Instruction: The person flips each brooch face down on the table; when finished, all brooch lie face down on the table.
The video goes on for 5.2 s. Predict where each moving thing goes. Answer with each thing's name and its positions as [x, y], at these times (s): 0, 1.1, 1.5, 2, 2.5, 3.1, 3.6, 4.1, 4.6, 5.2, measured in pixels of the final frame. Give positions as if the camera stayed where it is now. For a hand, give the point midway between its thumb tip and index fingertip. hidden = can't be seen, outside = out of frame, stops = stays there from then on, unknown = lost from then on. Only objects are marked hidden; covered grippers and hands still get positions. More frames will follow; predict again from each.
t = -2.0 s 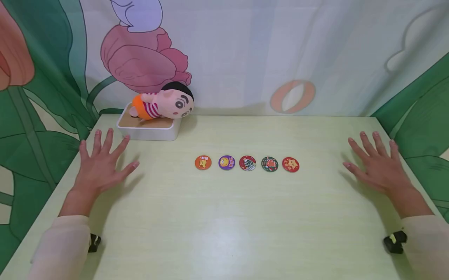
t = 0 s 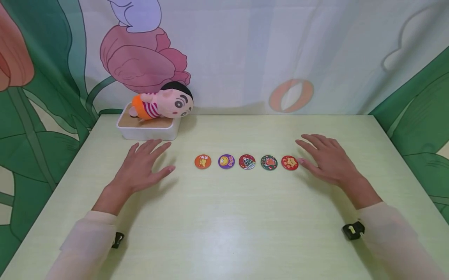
left hand: [176, 154] [191, 157] [196, 159] [198, 161] [200, 160] stops
right hand: [292, 151] [267, 155] [259, 157] [248, 159] [235, 159] [220, 158] [213, 159] [209, 161] stops

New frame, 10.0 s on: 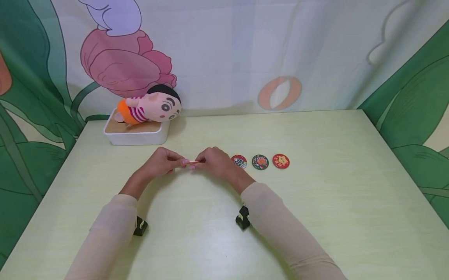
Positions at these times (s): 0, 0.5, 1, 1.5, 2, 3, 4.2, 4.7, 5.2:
left hand: [191, 161] [190, 162] [191, 164] [190, 165] [189, 165] [188, 164] [190, 160] [198, 161] [206, 162]
right hand: [196, 166] [196, 167] [197, 167] [196, 166] [197, 166] [197, 165] [206, 158] [218, 157] [226, 159]

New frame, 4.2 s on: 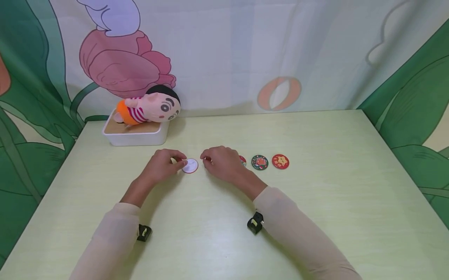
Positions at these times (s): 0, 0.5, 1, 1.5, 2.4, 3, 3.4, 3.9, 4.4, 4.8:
left hand: [189, 160] [197, 161] [206, 162] [210, 164] stops
right hand: [205, 158] [218, 158] [225, 159] [225, 162] [221, 164] stops

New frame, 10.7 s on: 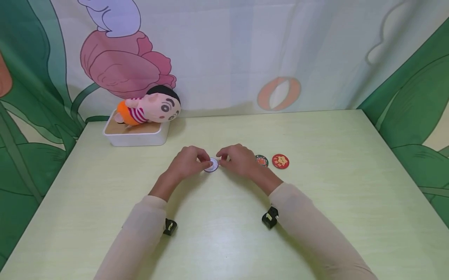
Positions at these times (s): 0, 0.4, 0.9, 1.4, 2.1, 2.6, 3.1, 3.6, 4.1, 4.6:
left hand: [211, 162] [224, 161] [231, 160] stops
right hand: [219, 159] [228, 158] [240, 158] stops

